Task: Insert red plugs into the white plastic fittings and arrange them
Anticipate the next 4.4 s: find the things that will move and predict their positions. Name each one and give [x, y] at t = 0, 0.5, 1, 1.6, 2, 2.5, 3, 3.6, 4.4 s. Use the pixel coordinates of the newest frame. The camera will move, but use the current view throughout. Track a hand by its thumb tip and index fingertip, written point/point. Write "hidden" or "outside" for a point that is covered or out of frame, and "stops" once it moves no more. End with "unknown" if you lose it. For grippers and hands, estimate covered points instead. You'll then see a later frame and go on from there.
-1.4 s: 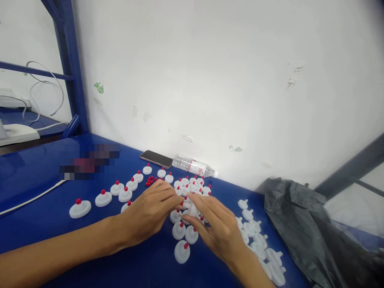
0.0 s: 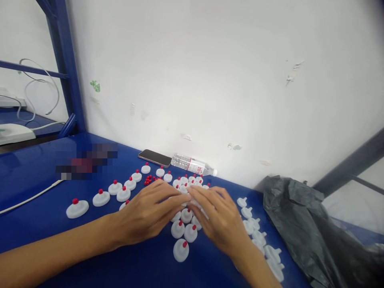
white plastic fitting: [192, 203] [222, 193] [216, 198] [217, 195] [216, 188] [212, 185] [207, 184] [205, 180] [206, 180]
small red plug: hidden hidden hidden hidden [218, 184] [216, 182] [211, 180] [209, 177] hidden
left hand: [177, 203]/[190, 199] [163, 193]/[162, 193] [158, 195]/[159, 198] [160, 196]/[160, 199] [161, 197]/[160, 201] [161, 198]/[161, 201] [161, 202]/[162, 203] [162, 202]/[162, 205] [164, 196]/[165, 200]
right hand: [194, 202]/[187, 190] [223, 189]/[223, 189] [217, 194]/[217, 196] [222, 193]/[217, 185] [221, 197]/[215, 193] [219, 192]/[213, 192] [222, 197]/[212, 191] [220, 198]/[210, 184] [223, 220]/[223, 212]

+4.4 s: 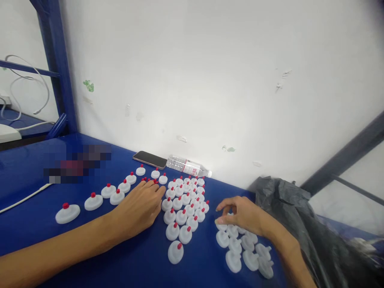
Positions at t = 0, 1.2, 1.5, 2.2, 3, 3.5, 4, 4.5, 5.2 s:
white plastic fitting: [222, 224] [224, 219] [219, 201] [188, 206] [184, 214] [183, 216] [199, 200] [218, 198] [210, 194]
small red plug: hidden hidden hidden hidden [179, 217] [179, 218] [195, 206] [204, 197] [213, 189]
left hand: [158, 199]/[159, 202] [166, 197]/[167, 201] [168, 199]/[169, 202] [175, 208]/[179, 209] [177, 217]/[184, 205] [178, 218]/[188, 201] [176, 203]/[180, 195] [152, 194]/[160, 192] [140, 198]/[157, 197]
right hand: [217, 222]/[217, 213] [219, 227]/[215, 212] [215, 202]/[213, 196] [181, 215]/[188, 202] [173, 230]/[176, 197] [175, 230]/[175, 200] [195, 205]/[190, 202] [218, 191]/[217, 195] [235, 189]/[235, 195]

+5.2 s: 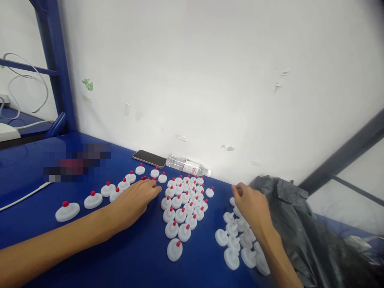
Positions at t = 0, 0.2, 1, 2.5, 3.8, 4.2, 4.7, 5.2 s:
white plastic fitting: [233, 202] [235, 201] [209, 186] [182, 207] [219, 200] [215, 198] stops
white plastic fitting: [237, 211] [237, 211] [237, 211] [237, 211] [237, 211] [237, 211] [234, 208] [214, 185]
right hand: [233, 188]/[234, 194] [232, 197]/[236, 199] [209, 189]/[210, 178] [179, 218]/[180, 195] [220, 194]/[221, 197] [234, 190]/[233, 191] [233, 203]/[233, 201] [213, 189]/[213, 177]

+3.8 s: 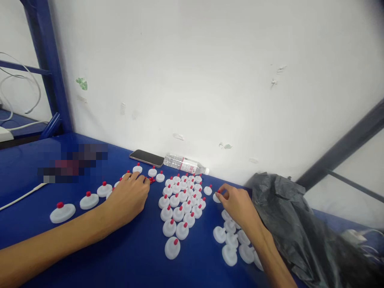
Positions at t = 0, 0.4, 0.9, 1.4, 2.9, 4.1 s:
white plastic fitting: [235, 209] [235, 209] [232, 206] [211, 183] [179, 207] [227, 183]
small red plug: hidden hidden hidden hidden [173, 198] [220, 179]
left hand: [143, 190]/[145, 188] [136, 192]/[150, 190] [141, 195]/[157, 196] [159, 189]/[170, 189] [170, 203]/[172, 203] [150, 190]/[147, 183]
right hand: [218, 192]/[218, 194] [232, 187]/[230, 189] [231, 201]/[231, 199] [210, 187]/[210, 175] [179, 216]/[178, 197] [224, 182]/[222, 179]

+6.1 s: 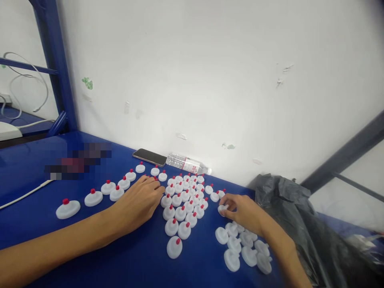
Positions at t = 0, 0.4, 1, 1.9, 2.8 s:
white plastic fitting: [223, 210] [220, 192] [197, 199] [185, 208] [182, 212]
left hand: [158, 194]/[161, 198] [174, 226]/[185, 225] [170, 206]/[183, 204] [172, 207]/[183, 204] [168, 207]/[177, 213]
right hand: [223, 210]/[221, 205] [220, 195]/[217, 188] [198, 204]/[196, 189] [184, 215]/[185, 198] [178, 222]/[180, 199]

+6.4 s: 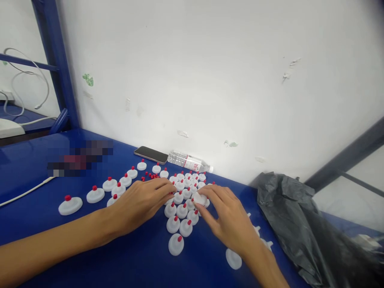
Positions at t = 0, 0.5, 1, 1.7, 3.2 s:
white plastic fitting: [200, 198] [187, 209] [187, 209] [186, 212] [235, 191]
small red plug: hidden hidden hidden [176, 206] [238, 186]
right hand: [199, 204]/[197, 194] [184, 215]/[186, 199] [186, 215]/[186, 201] [183, 221]/[183, 211] [235, 187]/[238, 189]

